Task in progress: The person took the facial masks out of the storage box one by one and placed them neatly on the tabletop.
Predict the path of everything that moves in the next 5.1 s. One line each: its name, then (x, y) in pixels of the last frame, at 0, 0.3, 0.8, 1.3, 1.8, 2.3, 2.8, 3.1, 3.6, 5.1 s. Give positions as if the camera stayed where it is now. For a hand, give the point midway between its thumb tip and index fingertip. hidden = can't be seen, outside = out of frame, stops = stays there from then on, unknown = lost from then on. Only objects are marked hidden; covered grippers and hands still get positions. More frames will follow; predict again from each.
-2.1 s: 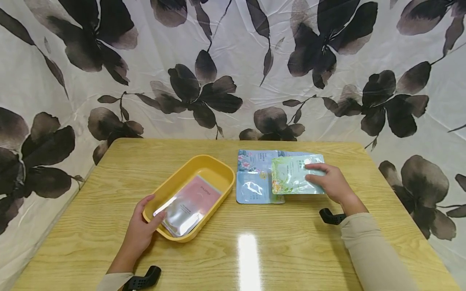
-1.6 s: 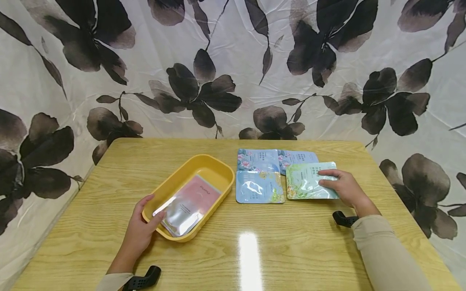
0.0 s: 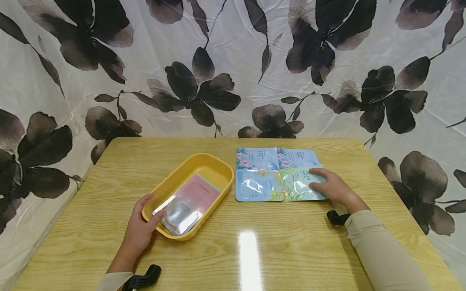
right hand: (302, 176) (309, 172) (315, 170) (293, 161) (223, 169) (194, 182) (196, 187) (193, 186) (190, 188) (186, 187)

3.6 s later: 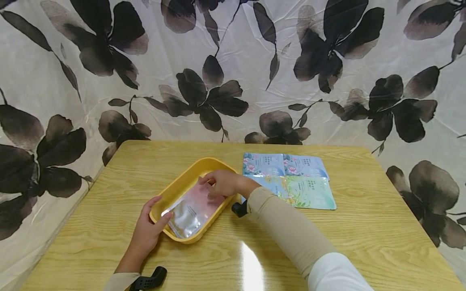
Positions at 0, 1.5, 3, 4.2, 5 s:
pink and silver facial mask packet: (194, 207) (193, 200) (282, 206) (267, 215) (266, 221)
right hand: (198, 191) (194, 190) (277, 200) (269, 208) (276, 207)

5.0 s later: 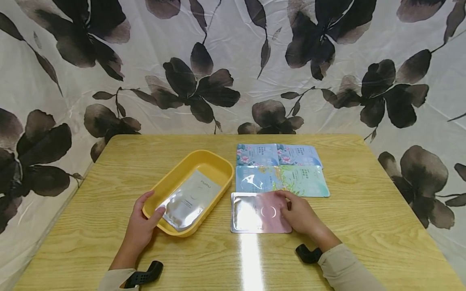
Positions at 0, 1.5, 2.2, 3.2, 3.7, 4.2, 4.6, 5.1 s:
white and silver facial mask packet: (189, 200) (189, 200) (189, 200) (188, 202) (184, 199) (185, 199) (195, 185) (253, 173)
right hand: (270, 198) (219, 175) (190, 181) (186, 189) (180, 191) (181, 191) (194, 176) (255, 165)

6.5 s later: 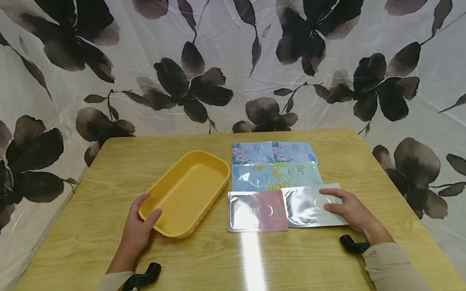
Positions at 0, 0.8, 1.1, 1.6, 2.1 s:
right hand: (313, 197) (314, 199) (313, 198) (317, 191) (330, 189)

